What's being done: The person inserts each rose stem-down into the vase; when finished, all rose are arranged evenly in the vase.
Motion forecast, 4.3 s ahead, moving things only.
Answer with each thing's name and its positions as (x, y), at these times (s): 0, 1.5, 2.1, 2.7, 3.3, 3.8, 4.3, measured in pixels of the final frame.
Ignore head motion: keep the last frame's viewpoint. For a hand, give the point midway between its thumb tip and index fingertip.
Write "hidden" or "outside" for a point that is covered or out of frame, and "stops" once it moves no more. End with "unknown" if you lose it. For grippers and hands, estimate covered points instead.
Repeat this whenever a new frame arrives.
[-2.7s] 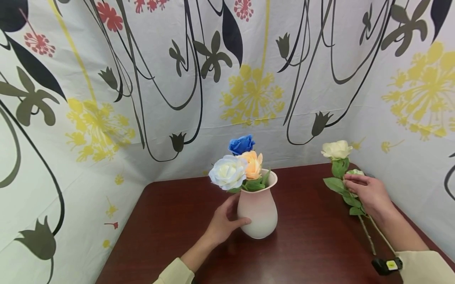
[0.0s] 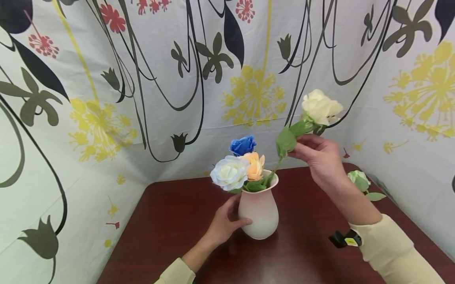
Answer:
cream rose: (307, 124) (265, 151) stops
right hand: (296, 141) (270, 169) (297, 165) (343, 164) (373, 181) (367, 199) (370, 202)

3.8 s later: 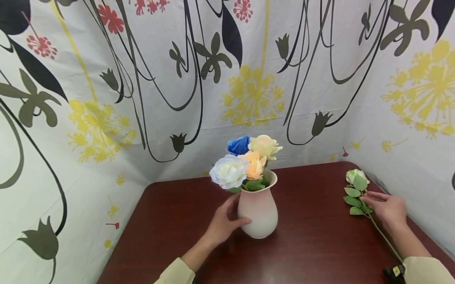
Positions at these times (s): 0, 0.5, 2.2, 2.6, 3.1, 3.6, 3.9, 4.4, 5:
light green rose: (359, 190) (360, 191) (346, 157) (344, 149) (346, 142) (358, 129) (369, 122) (364, 120) (346, 143)
right hand: (366, 198) (369, 201) (357, 171) (356, 163) (354, 152) (358, 139) (359, 134) (342, 136) (313, 154)

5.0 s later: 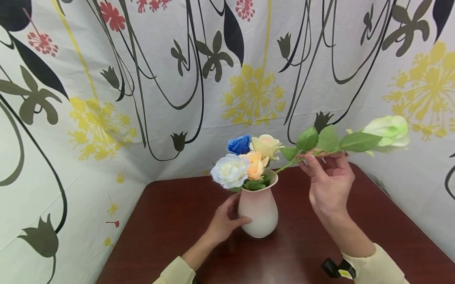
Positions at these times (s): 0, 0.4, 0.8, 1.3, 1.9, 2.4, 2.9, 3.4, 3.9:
light green rose: (353, 142) (346, 152) (337, 161) (315, 176) (315, 175) (295, 179) (291, 175) (284, 178) (280, 175)
right hand: (315, 154) (308, 159) (301, 165) (283, 176) (295, 174) (282, 183) (286, 177) (281, 178) (277, 175)

